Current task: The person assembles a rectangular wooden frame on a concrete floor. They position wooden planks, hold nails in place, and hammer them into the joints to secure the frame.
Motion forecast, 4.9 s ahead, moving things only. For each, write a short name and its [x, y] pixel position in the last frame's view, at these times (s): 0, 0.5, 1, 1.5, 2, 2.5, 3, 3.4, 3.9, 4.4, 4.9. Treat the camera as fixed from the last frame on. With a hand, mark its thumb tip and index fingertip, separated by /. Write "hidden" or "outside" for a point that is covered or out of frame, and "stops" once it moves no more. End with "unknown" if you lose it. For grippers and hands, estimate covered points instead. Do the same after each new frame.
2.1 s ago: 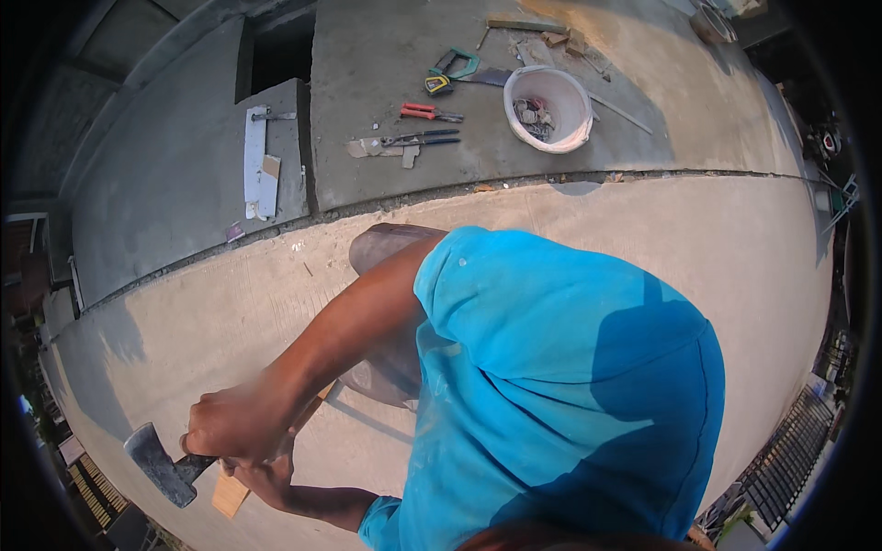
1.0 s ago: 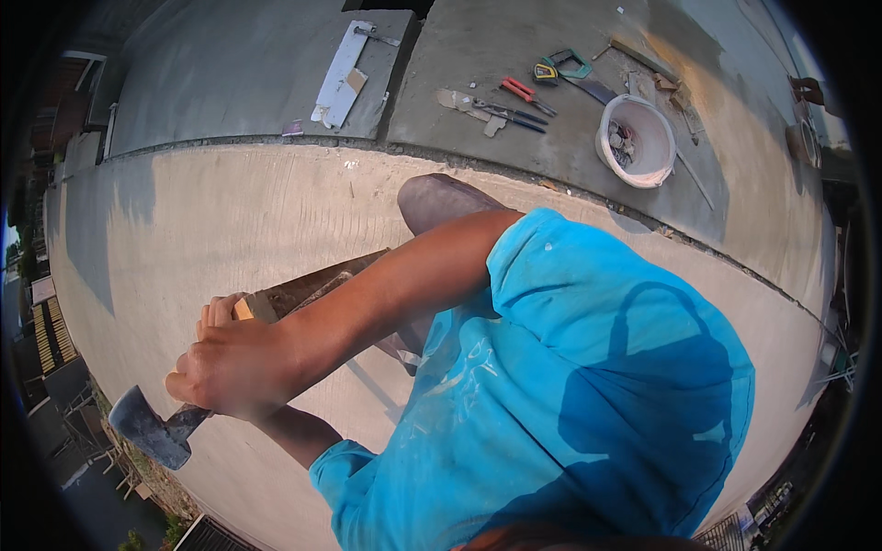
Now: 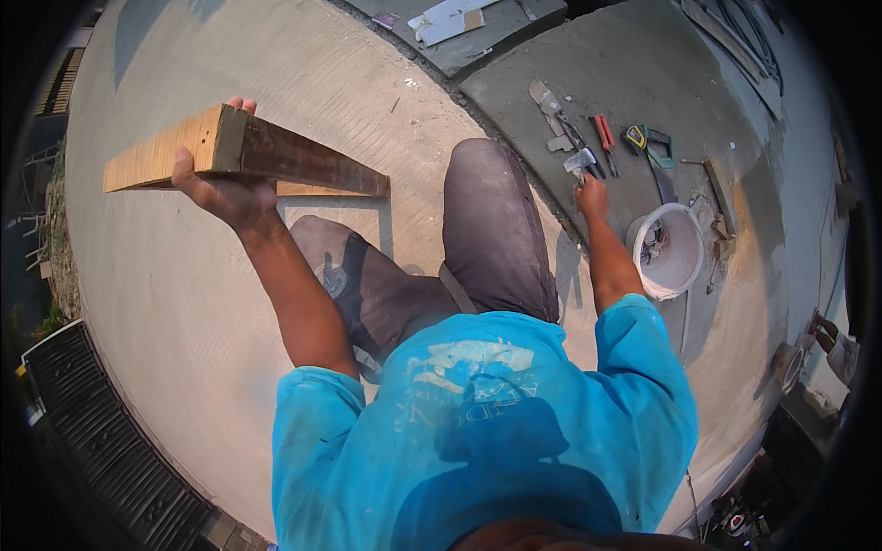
hatchet with dark handle: [584, 172] [591, 171] [470, 131] [477, 176] [475, 184] stops
rectangular wooden frame: [234, 149] [230, 159] [235, 145] [218, 138] [206, 145] [286, 98] [299, 130] [312, 160] [336, 228] [347, 224] [347, 225]
left hand: [179, 152]/[208, 114] [174, 166]/[229, 106] [191, 136]/[218, 96] [210, 126]/[214, 106] [226, 168]/[225, 167] [351, 178]/[341, 194] [362, 177]/[337, 158] [369, 226]/[370, 200] [342, 357]/[346, 332] [381, 277]/[365, 250] [396, 262]/[380, 235]
right hand: [573, 187]/[581, 180] [578, 178]/[588, 170] [458, 130]/[469, 117] [437, 147]/[450, 113] [272, 165]/[219, 116] [251, 153]/[214, 93] [240, 156]/[198, 113] [244, 141]/[225, 71] [392, 157]/[399, 132] [425, 172]/[420, 150] [421, 170]/[414, 152]

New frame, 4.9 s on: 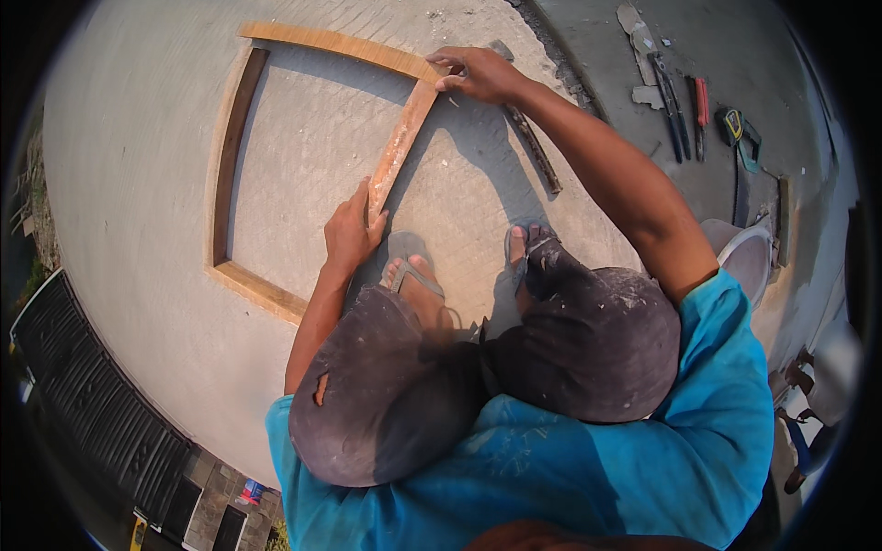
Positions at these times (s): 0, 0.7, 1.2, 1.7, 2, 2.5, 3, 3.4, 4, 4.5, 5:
hatchet with dark handle: [522, 128] [522, 128] [522, 128] [522, 128] [522, 128] [522, 128] [518, 115] [523, 90] [488, 72] [516, 95] [474, 83]
rectangular wooden frame: [317, 158] [319, 154] [319, 102] [333, 77] [339, 65] stops
metal nail: hidden hidden hidden hidden [452, 20] [455, 40] [453, 64] stops
left hand: [384, 217]/[364, 176] [420, 202]/[398, 177] [399, 74]/[410, 52] [434, 72]/[428, 73] [439, 36]/[441, 41] [458, 48]/[457, 50] [447, 69]/[449, 71] [445, 73]/[451, 72] [445, 77]/[445, 74] stops
right hand: [437, 86]/[429, 58] [434, 94]/[422, 59] [451, 84]/[428, 71] [420, 5]/[417, 1] outside [510, 92]/[521, 78] [515, 127]/[532, 129] [510, 96]/[528, 80] [476, 68]/[494, 64] [495, 37]/[499, 58] [475, 73]/[488, 91]

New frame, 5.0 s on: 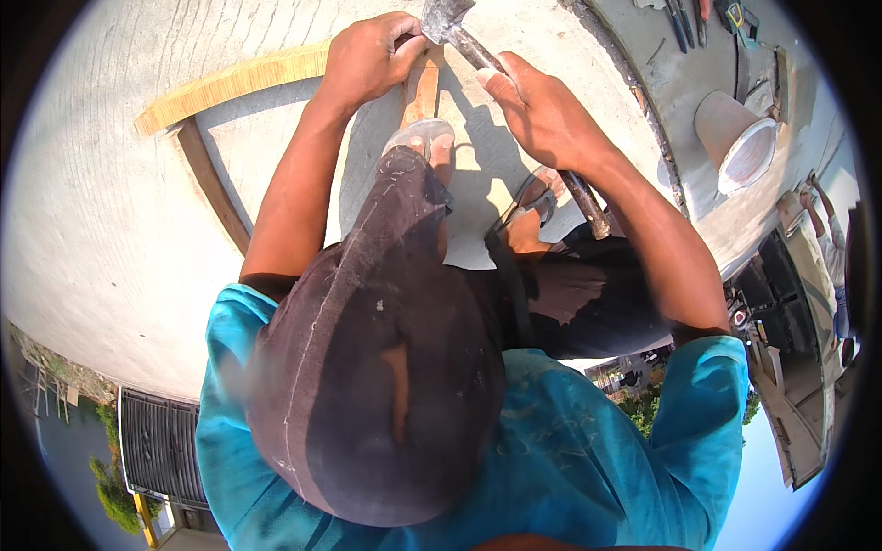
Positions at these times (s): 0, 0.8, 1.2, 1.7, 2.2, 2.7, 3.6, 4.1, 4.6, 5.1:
hatchet with dark handle: [489, 66] [516, 62] [503, 63] [503, 57] [549, 48] [630, 80] [598, 91] [490, 93] [594, 117] [501, 97]
left hand: [428, 41]/[420, 34] [396, 74]/[391, 33] [386, 67]/[396, 34] [387, 64]/[396, 29] [385, 69]/[393, 37] [386, 66]/[394, 35] [390, 64]/[397, 30] [387, 63]/[391, 28] [385, 69]/[392, 34] [393, 65]/[397, 32]
right hand: [494, 64]/[503, 64] [516, 69]/[515, 70] [509, 65]/[520, 60] [508, 63]/[523, 71] [558, 9]/[549, 37] outside [578, 22]/[563, 46] [497, 85]/[515, 102] [534, 46]/[536, 74] [519, 85]/[524, 101]

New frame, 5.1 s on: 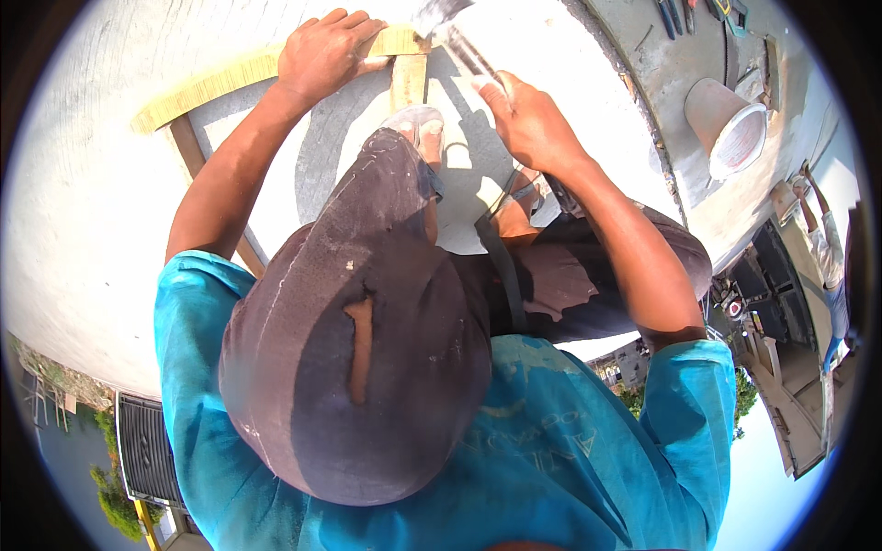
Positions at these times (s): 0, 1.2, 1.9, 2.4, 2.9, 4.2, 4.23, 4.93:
hatchet with dark handle: [482, 76] [554, 103] [468, 81] [501, 40] [502, 51] stops
left hand: [379, 57]/[382, 25] [370, 61]/[372, 26] [373, 65]/[374, 31] [368, 66]/[373, 29] [332, 76]/[311, 48] [480, 165]/[458, 156] [481, 165]/[460, 155] [489, 107]/[472, 104]
right hand: [500, 65]/[507, 82] [511, 20]/[512, 58] [466, 97]/[481, 106] [499, 69]/[517, 63] [641, 21]/[642, 4] [688, 100]/[683, 94] [689, 101]/[683, 94] [740, 114]/[738, 110]

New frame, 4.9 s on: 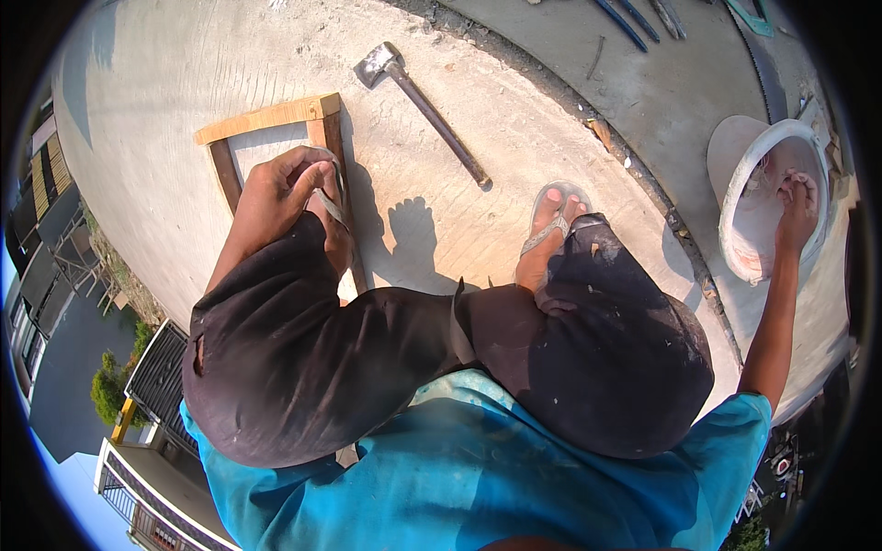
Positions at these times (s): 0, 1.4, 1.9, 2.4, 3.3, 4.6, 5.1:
hatchet with dark handle: [420, 105] [405, 94] [341, 98] [326, 81] [314, 74] [375, 146] [363, 134]
metal nail: hidden hidden hidden hidden [310, 108] [343, 100] [341, 106]
left hand: [322, 167]/[325, 165] [301, 66]/[312, 76] [292, 135]/[280, 115] [286, 137]/[274, 118] [304, 127]/[292, 116] [334, 103]/[340, 100] [332, 108]/[336, 104]
right hand: [797, 178]/[794, 173] [415, 131]/[429, 117] [359, 112]/[372, 106] [359, 106]/[373, 94] [288, 110]/[324, 87] [360, 167]/[383, 160] [350, 151]/[372, 147]

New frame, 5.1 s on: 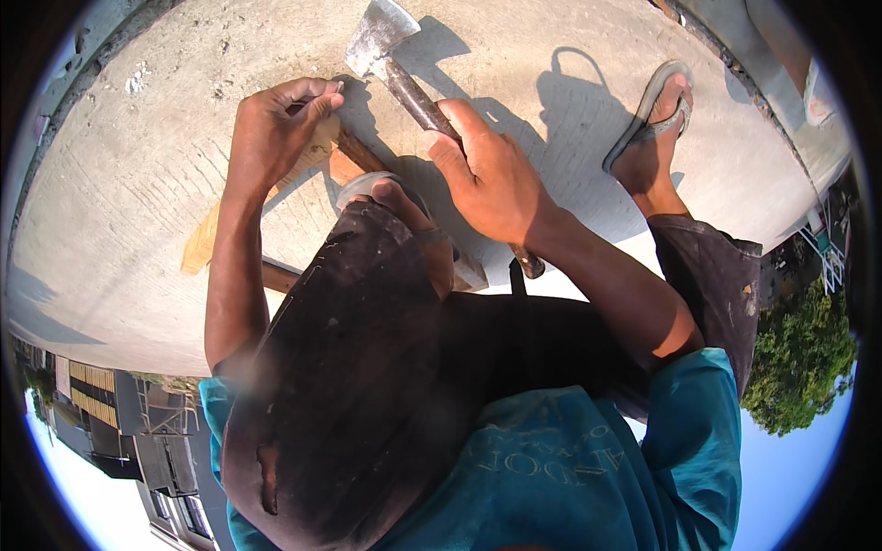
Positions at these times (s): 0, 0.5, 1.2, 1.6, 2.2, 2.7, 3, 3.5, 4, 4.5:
hatchet with dark handle: [420, 107] [467, 76] [407, 104] [393, 102] [514, 119] [478, 90] [570, 122] [493, 107] [420, 105] [622, 137]
left hand: [337, 98]/[332, 90] [339, 101]/[332, 93] [335, 97]/[329, 99] [333, 95]/[329, 101] [336, 107]/[323, 90] [340, 162]/[310, 115] stops
right hand: [429, 140]/[438, 115] [452, 81]/[455, 78] [407, 119]/[433, 85] [405, 109]/[420, 66] [433, 32]/[449, 43] [442, 52]/[447, 45] outside [437, 53]/[461, 59] [432, 134]/[449, 129] [491, 53]/[471, 81]

